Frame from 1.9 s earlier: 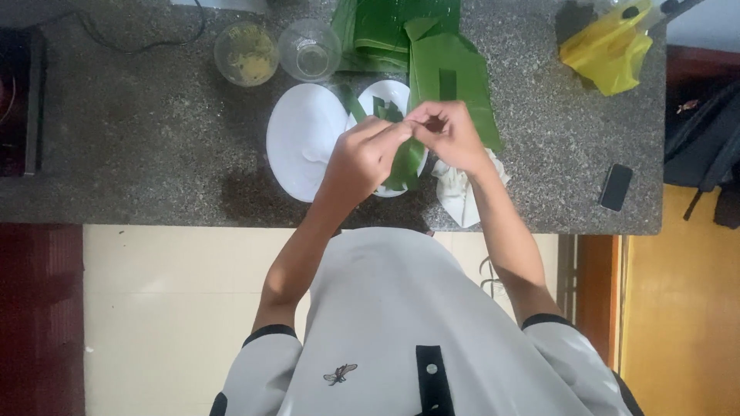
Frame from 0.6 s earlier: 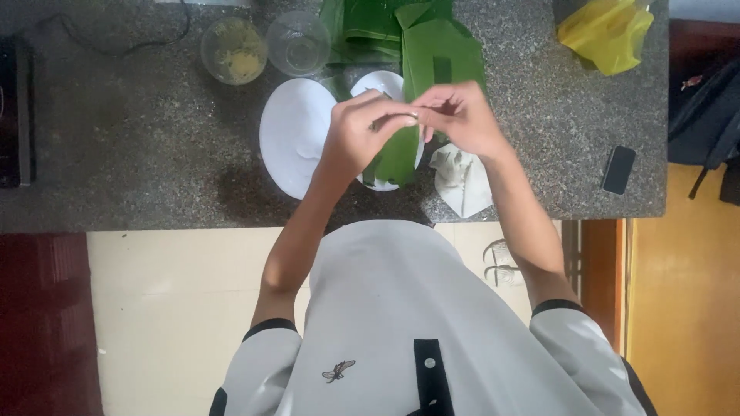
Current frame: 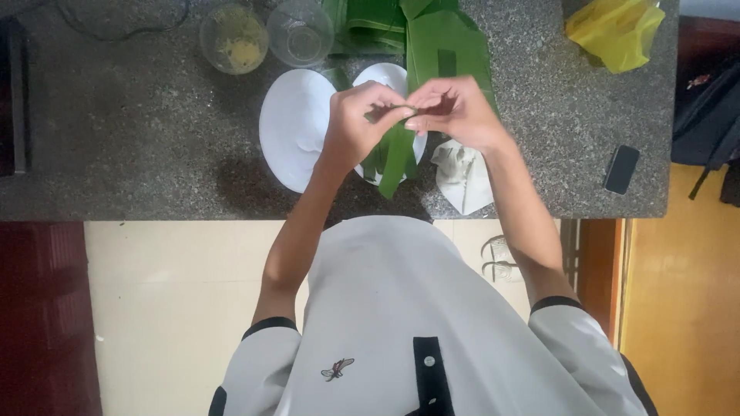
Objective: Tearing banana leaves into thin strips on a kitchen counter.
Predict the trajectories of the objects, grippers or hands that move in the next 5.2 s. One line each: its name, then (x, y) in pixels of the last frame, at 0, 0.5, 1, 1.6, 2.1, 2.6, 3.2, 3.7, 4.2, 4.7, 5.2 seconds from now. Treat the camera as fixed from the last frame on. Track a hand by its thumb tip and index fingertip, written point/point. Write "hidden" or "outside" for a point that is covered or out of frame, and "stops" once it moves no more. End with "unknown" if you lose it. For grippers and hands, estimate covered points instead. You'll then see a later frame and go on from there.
short banana leaf strip: (397, 156) (386, 114) (379, 121) (381, 113) (381, 113) hidden hidden hidden hidden hidden hidden
long banana leaf piece: (446, 65) (446, 65) (446, 65) (450, 62) (465, 59) (433, 150) (381, 158) (388, 120) (427, 169) (420, 153) (410, 151)
left hand: (412, 111)/(403, 108) (384, 146)/(377, 132) (387, 141)/(370, 141) (387, 178)/(383, 173) (398, 142)/(408, 151) (407, 136)/(396, 152) (372, 124)/(372, 123) (393, 126)/(395, 119) (400, 140)/(405, 133) (401, 143)/(405, 137) (400, 137)/(399, 135)
right hand: (406, 127)/(404, 113) (389, 90)/(389, 83) (441, 110)/(446, 108) (446, 142)/(451, 135) (469, 130)/(471, 119) (452, 188)/(452, 182) (440, 206)/(435, 198) (427, 151)/(434, 107) (413, 135)/(405, 132) (407, 141)/(407, 141) (400, 136)/(406, 144)

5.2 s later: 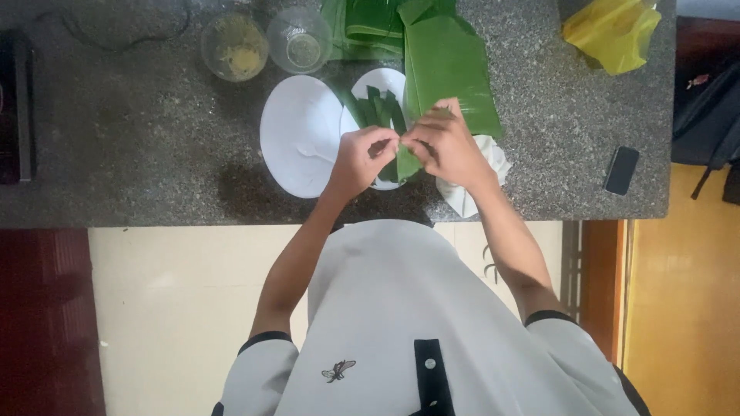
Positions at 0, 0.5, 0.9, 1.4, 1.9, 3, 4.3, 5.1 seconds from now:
long banana leaf piece: (407, 163) (443, 143) (523, 159) (451, 163) (425, 167) (402, 162) (506, 136) (472, 136)
thin banana leaf strand: hidden (340, 129) (318, 155) (309, 95) (304, 100) stops
thin banana leaf strand: hidden hidden hidden hidden hidden hidden (323, 122) (309, 81)
left hand: (401, 143)/(400, 141) (302, 123)/(307, 120) (288, 134)/(292, 132) (278, 90)/(279, 91) (393, 140)/(392, 133) (394, 152)/(396, 151) (281, 117)/(284, 117) (284, 84)/(288, 85)
right hand: (400, 142)/(406, 150) (523, 134)/(521, 134) (607, 133)/(610, 134) (501, 142)/(503, 141) (424, 150)/(420, 149) (402, 150)/(400, 147) (586, 122)/(581, 128) (526, 121)/(522, 122)

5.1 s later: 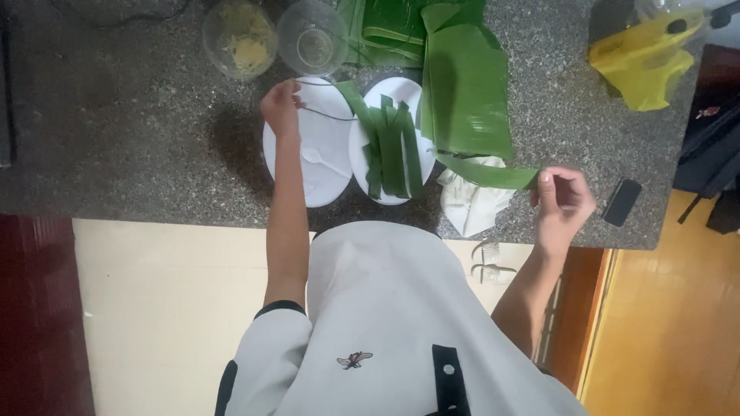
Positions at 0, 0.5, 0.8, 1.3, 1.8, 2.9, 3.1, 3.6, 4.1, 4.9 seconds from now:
long banana leaf piece: (488, 174) (440, 181) (418, 190) (415, 195) (417, 195) (492, 183) (538, 184) (466, 185) (428, 202) (418, 202)
thin banana leaf strand: (319, 83) (305, 103) stops
thin banana leaf strand: hidden hidden hidden hidden hidden (351, 145) (325, 132) (316, 125) stops
left hand: (293, 85)/(297, 85) (388, 147)/(388, 132) (420, 173)/(421, 174) (410, 181)/(412, 180) (410, 180)/(412, 177) (304, 124)/(309, 125) (285, 108)/(289, 106) (346, 128)/(348, 125) (425, 193)/(425, 192) (406, 178)/(407, 174)
right hand: (546, 170)/(542, 170) (451, 173)/(451, 165) (428, 179)/(424, 174) (419, 183)/(416, 180) (419, 183)/(416, 182) (561, 183)/(558, 187) (609, 192)/(609, 193) (486, 176)/(487, 174) (430, 196)/(429, 191) (423, 195)/(419, 195)

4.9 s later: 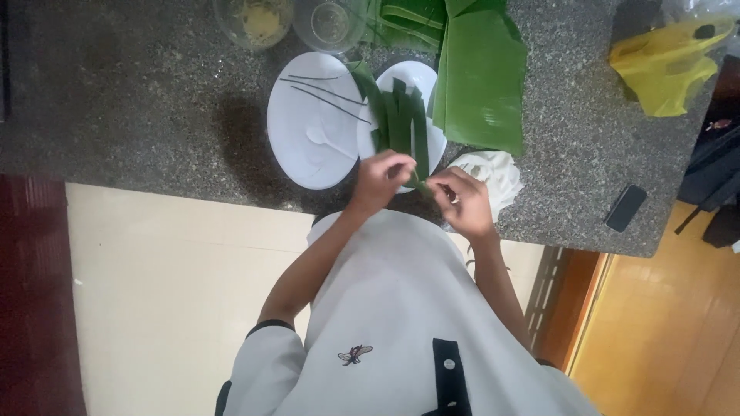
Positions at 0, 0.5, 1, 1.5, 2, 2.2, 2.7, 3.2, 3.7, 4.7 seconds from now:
long banana leaf piece: (424, 191) (526, 188) (472, 184) (433, 197) (431, 203) (427, 201) (453, 186) (520, 189) (436, 184) (433, 200)
thin banana leaf strand: (414, 177) (343, 109) (331, 90) hidden hidden hidden hidden hidden hidden hidden
thin banana leaf strand: hidden hidden hidden hidden hidden hidden (387, 143) (328, 98) (335, 108) (335, 108)
left hand: (414, 165)/(415, 161) (299, 80)/(306, 82) (362, 118)/(365, 118) (432, 187)/(432, 187) (429, 192)/(422, 197) (428, 190)/(425, 195) (356, 119)/(360, 120) (282, 80)/(286, 76) (427, 186)/(432, 178) (430, 189)/(428, 190)
right hand: (430, 183)/(426, 183) (601, 201)/(599, 204) (489, 181)/(490, 180) (436, 190)/(436, 186) (435, 194)/(433, 193) (435, 192)/(431, 191) (492, 191)/(489, 189) (585, 206)/(584, 210) (440, 188)/(439, 184) (438, 190)/(431, 189)

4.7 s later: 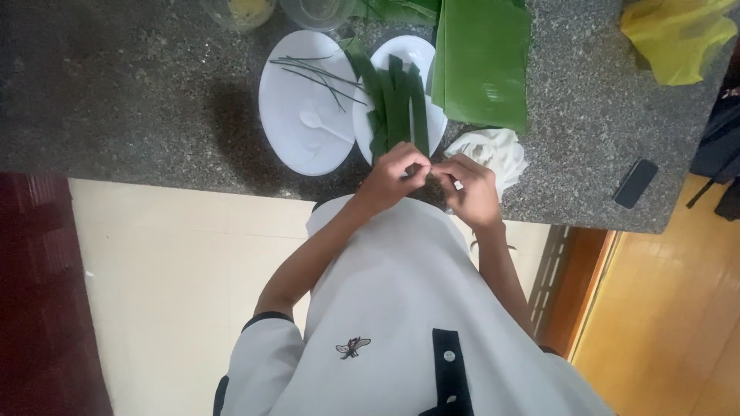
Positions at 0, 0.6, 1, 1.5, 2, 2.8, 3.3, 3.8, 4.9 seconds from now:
long banana leaf piece: (432, 180) (478, 174) (542, 179) (420, 168) (411, 173) (409, 170) (405, 169) (520, 163) (423, 183)
thin banana leaf strand: hidden (368, 117) (309, 72) (309, 71) (309, 71) (309, 71) (309, 71) hidden hidden
thin banana leaf strand: hidden hidden hidden hidden hidden hidden (388, 147) (322, 79) hidden
left hand: (430, 168)/(427, 170) (320, 92)/(322, 94) (269, 64)/(269, 61) (418, 160)/(421, 153) (410, 167)/(409, 168) (406, 164)/(405, 162) (379, 132)/(382, 135) (272, 51)/(278, 51) (422, 177)/(421, 175)
right hand: (438, 169)/(430, 169) (536, 185)/(535, 184) (609, 198)/(608, 200) (426, 163)/(422, 161) (414, 168)/(412, 165) (414, 162)/(411, 162) (423, 165)/(420, 166) (598, 182)/(596, 187) (427, 176)/(424, 173)

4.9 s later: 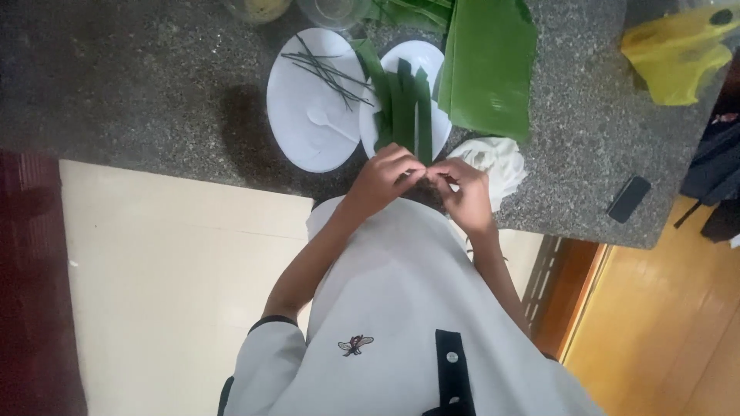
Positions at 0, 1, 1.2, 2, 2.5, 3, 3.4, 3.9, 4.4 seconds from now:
long banana leaf piece: (427, 179) (419, 175) (418, 173) (536, 174) (454, 157) (431, 169) (426, 177) (423, 177) (420, 177)
left hand: (426, 172)/(425, 172) (419, 167)/(416, 166) (417, 164)/(414, 163) (295, 44)/(300, 45) (378, 118)/(381, 106) (428, 172)/(425, 170) (426, 173)/(420, 175) (423, 174)/(417, 176) (420, 170)/(419, 169)
right hand: (432, 172)/(429, 170) (424, 168)/(422, 169) (422, 166)/(420, 166) (617, 193)/(623, 197) (464, 158)/(463, 158) (432, 167)/(431, 164) (430, 174)/(429, 172) (427, 176)/(426, 173) (427, 173)/(423, 172)

